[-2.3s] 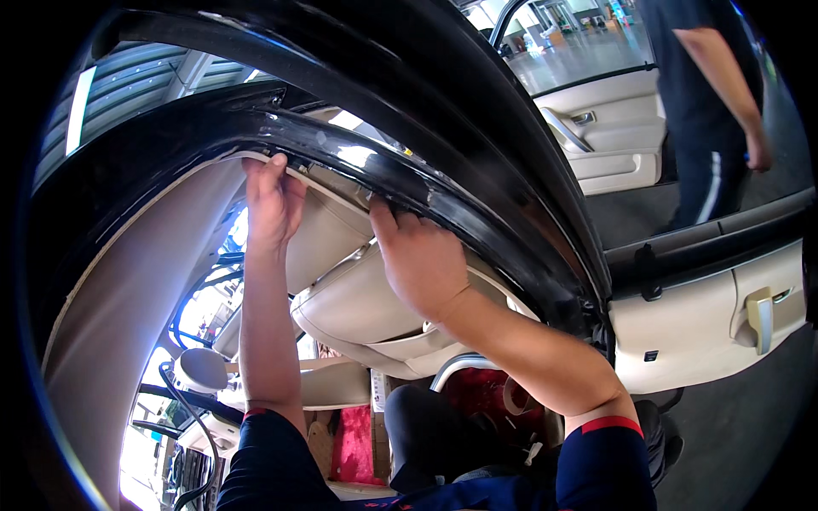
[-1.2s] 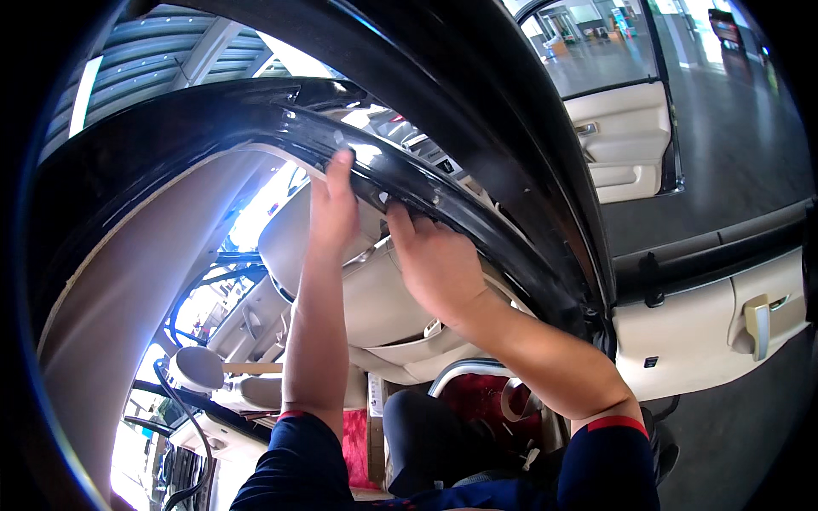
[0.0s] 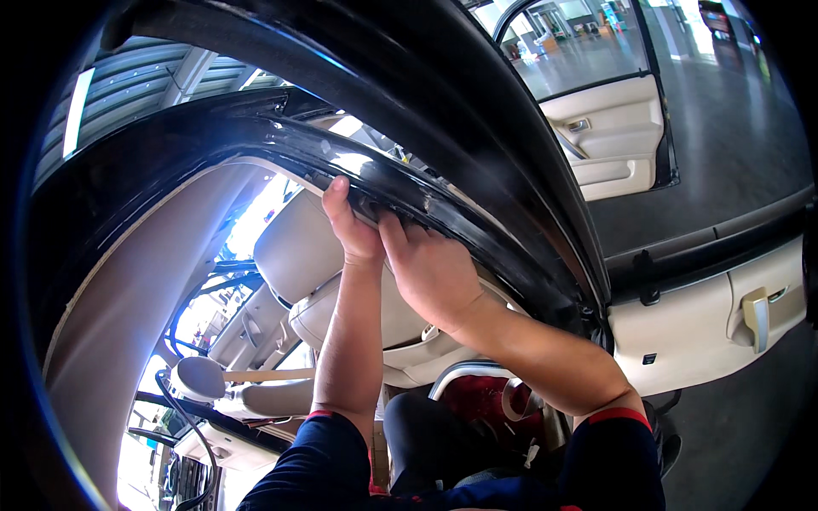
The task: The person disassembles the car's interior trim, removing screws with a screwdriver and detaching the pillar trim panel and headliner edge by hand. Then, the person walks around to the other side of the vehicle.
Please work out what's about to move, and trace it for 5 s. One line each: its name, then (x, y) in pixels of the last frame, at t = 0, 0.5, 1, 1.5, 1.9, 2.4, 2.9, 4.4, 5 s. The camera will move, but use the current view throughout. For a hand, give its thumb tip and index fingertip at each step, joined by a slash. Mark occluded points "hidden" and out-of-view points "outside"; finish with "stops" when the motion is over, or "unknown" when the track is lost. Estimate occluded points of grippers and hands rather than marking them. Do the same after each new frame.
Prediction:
beige plastic pillar trim panel: (372, 224) (373, 226) (374, 229) (376, 227) (377, 228) (376, 228) (376, 229) (353, 230) (355, 223)
left hand: (332, 177)/(363, 154) (334, 182)/(363, 155) (333, 185)/(360, 157) (332, 186)/(362, 156) (334, 187)/(362, 157) (334, 188)/(363, 160) (334, 195)/(359, 162) (299, 209)/(319, 187) (287, 200)/(311, 181)

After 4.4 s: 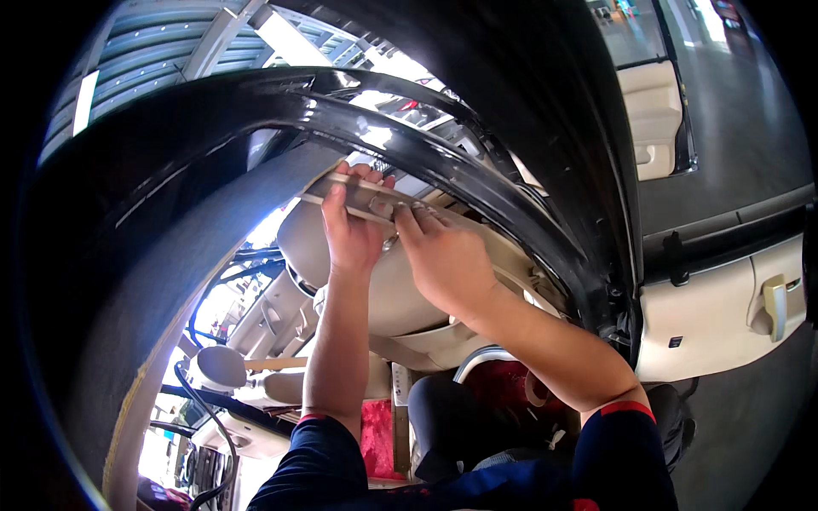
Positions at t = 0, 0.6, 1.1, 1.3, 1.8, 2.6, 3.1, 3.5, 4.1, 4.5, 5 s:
beige plastic pillar trim panel: (387, 208) (389, 202) (404, 205) (407, 214) (445, 284) (391, 206) (377, 207) (381, 205) (381, 191) stops
beige headliner with grey backing: (143, 281) (143, 281) (143, 281) (143, 281) (187, 288) (157, 282) (149, 282) (158, 267) (153, 280) (150, 296) (152, 301)
left hand: (329, 187)/(350, 165) (316, 179)/(340, 160) (328, 192)/(332, 181) (317, 217)/(317, 207) (338, 180)/(304, 143) (351, 135)/(321, 137) (341, 145)/(318, 140) (344, 147)/(319, 145) (349, 140)/(327, 144) (350, 162)/(337, 166) (351, 173)/(347, 176)
right hand: (414, 238)/(412, 213) (428, 240)/(419, 203) (439, 247)/(428, 210) (431, 241)/(421, 195) (370, 227)/(363, 180) (374, 224)/(367, 157) (369, 214)/(358, 151) (361, 214)/(358, 156) (363, 191)/(349, 154) (369, 198)/(361, 169) (367, 198)/(364, 167)

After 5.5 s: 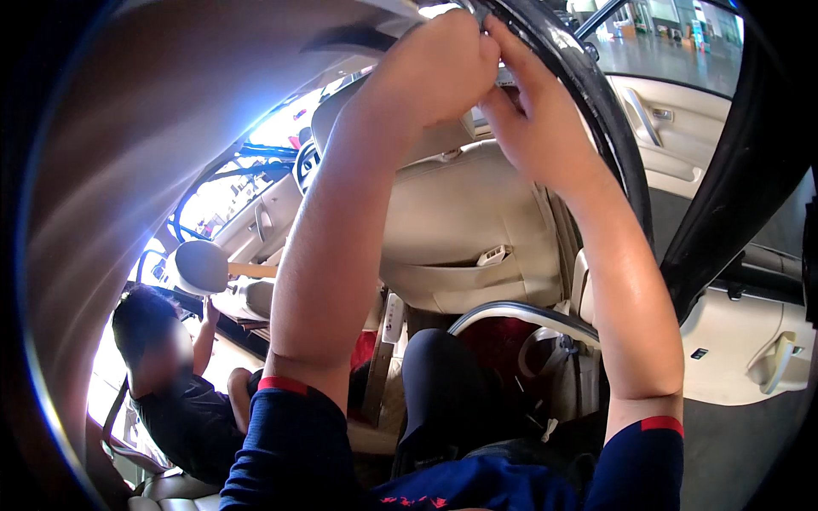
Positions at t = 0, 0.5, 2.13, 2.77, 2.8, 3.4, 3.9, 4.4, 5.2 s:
beige plastic pillar trim panel: (507, 95) (510, 85) (509, 104) (506, 109) (507, 108) (503, 102) (507, 104) (507, 103) (513, 127)
beige headliner with grey backing: (147, 141) (166, 138) (153, 123) (127, 161) (125, 161) (127, 160) (144, 129) (143, 131) (158, 140)
left hand: (489, 55)/(475, 44) (490, 30)/(466, 34) (483, 10)/outside (477, 6)/(435, 10) (480, 7)/(436, 10) (497, 18)/(440, 6) (497, 16)/(438, 10) (494, 23)/(442, 11) (488, 76)/(466, 67)
right hand: (486, 89)/(496, 28) (488, 90)/(505, 24) (510, 123)/(515, 71) (515, 135)/(512, 76) (514, 133)/(513, 73) (502, 115)/(516, 44) (496, 116)/(506, 42) (494, 116)/(495, 39) (501, 47)/(475, 61)

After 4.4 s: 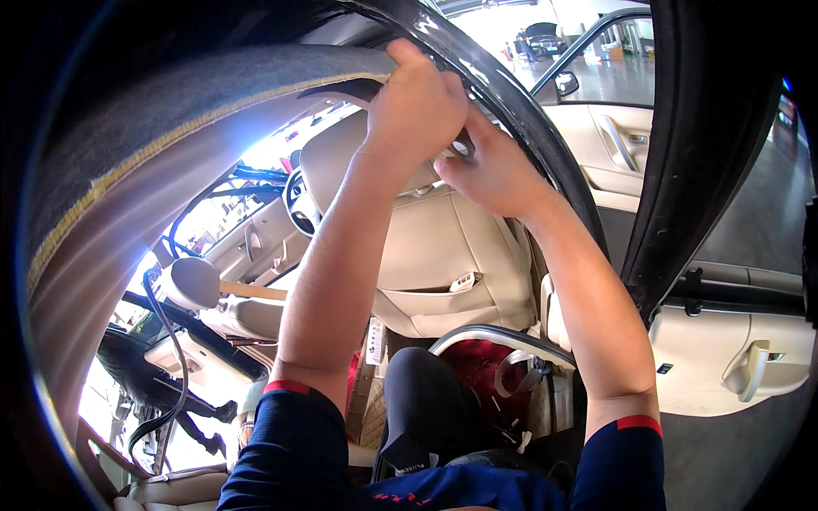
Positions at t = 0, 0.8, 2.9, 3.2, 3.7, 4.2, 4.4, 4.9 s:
beige plastic pillar trim panel: (458, 149) (461, 172) (422, 155) (413, 158) (407, 152) (409, 152) stops
beige headliner with grey backing: (153, 169) (168, 179) (186, 167) (180, 184) (157, 159) stops
left hand: (447, 77)/(404, 67) (440, 128)/(421, 119) (307, 123)/(330, 99) (308, 123)/(333, 97) (301, 111)/(328, 83) (295, 120)/(316, 92) (295, 116)/(319, 90) (300, 115)/(322, 90)
right hand: (446, 162)/(450, 91) (450, 101)/(431, 112) (386, 98)/(379, 107) (370, 116)/(373, 117) (325, 105)/(336, 88) (321, 115)/(332, 100) stops

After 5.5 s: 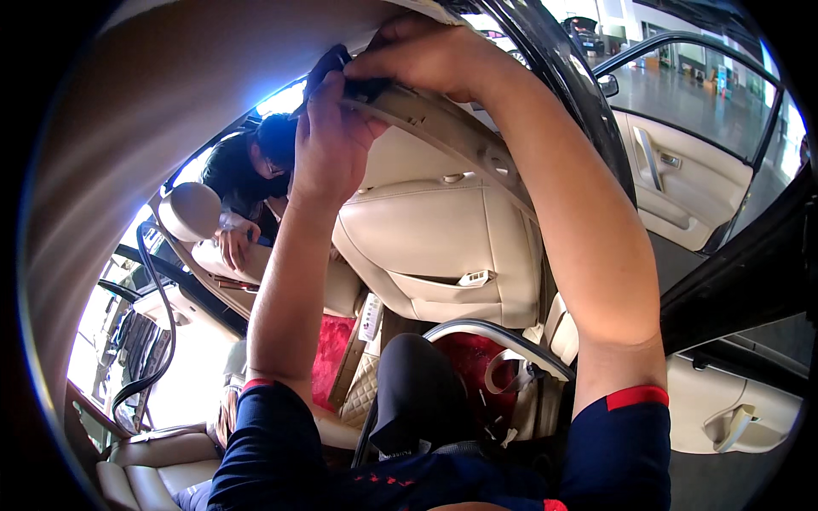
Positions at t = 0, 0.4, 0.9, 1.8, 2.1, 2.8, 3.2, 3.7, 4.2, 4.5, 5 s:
beige plastic pillar trim panel: (464, 142) (465, 144) (466, 158) (469, 163) (474, 166) (478, 175) (485, 187) stops
beige headliner with grey backing: (147, 109) (161, 97) (185, 119) (187, 133) (179, 146) (192, 166) (216, 194) (205, 191) (208, 188) (206, 173) (210, 167)
left hand: (327, 73)/(358, 51) (322, 88)/(347, 68) (320, 102)/(338, 82) (346, 78)/(334, 91) (345, 82)/(339, 94) (292, 120)/(297, 133) (274, 139)/(283, 150) (267, 150)/(276, 158) (261, 155)/(270, 163) (259, 156)/(268, 164) (255, 160)/(265, 168)
right hand: (346, 73)/(362, 61) (350, 82)/(367, 65) (377, 101)/(382, 93) (387, 125)/(401, 103) (394, 119)/(402, 95) (404, 116)/(404, 92) (414, 118)/(408, 95) (411, 117)/(411, 101) (406, 118)/(407, 99) (405, 127)/(411, 102) (400, 128)/(407, 96)

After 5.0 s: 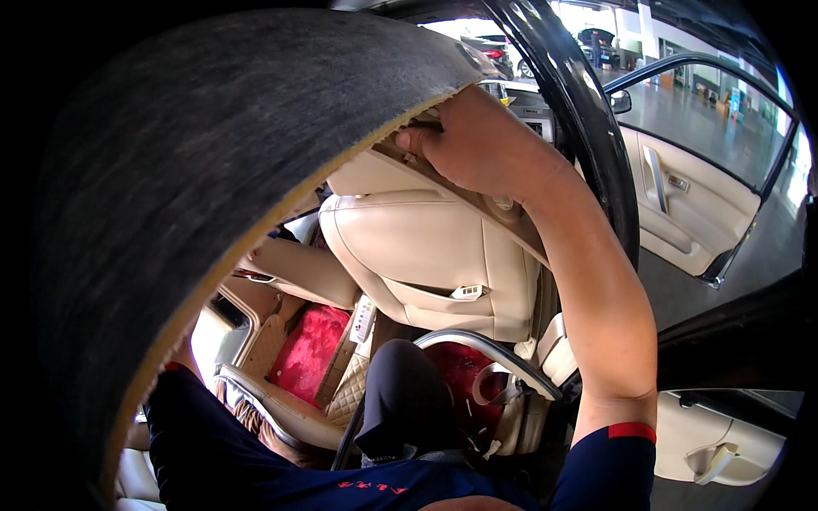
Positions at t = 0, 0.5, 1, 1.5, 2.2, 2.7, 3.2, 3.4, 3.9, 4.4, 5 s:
beige plastic pillar trim panel: (483, 202) (498, 209) (433, 153) (427, 154) (453, 153) (418, 156) (409, 156) (412, 158) (415, 159) (423, 141) (474, 105)
beige headliner with grey backing: (204, 166) (209, 178) (212, 187) (219, 192) (234, 190) (219, 190) (210, 192) (212, 193) (221, 189) (205, 177) (129, 118)
left hand: (250, 162)/(260, 170) (251, 165)/(261, 171) (241, 171)/(252, 175) (239, 174)/(249, 178) (244, 177)/(253, 180) (240, 179)/(249, 181) (240, 177)/(250, 179) (244, 177)/(253, 177) (249, 169)/(258, 169) (279, 110)/(292, 110) outside
right hand: (397, 140)/(409, 105) (432, 120)/(424, 108) (412, 176)/(428, 127) (413, 166)/(426, 111) (431, 148)/(438, 111) (445, 134)/(435, 109) (437, 134)/(438, 129) (435, 134)/(436, 129) (437, 142)/(435, 127) (440, 142)/(441, 119) (477, 126)/(485, 61)

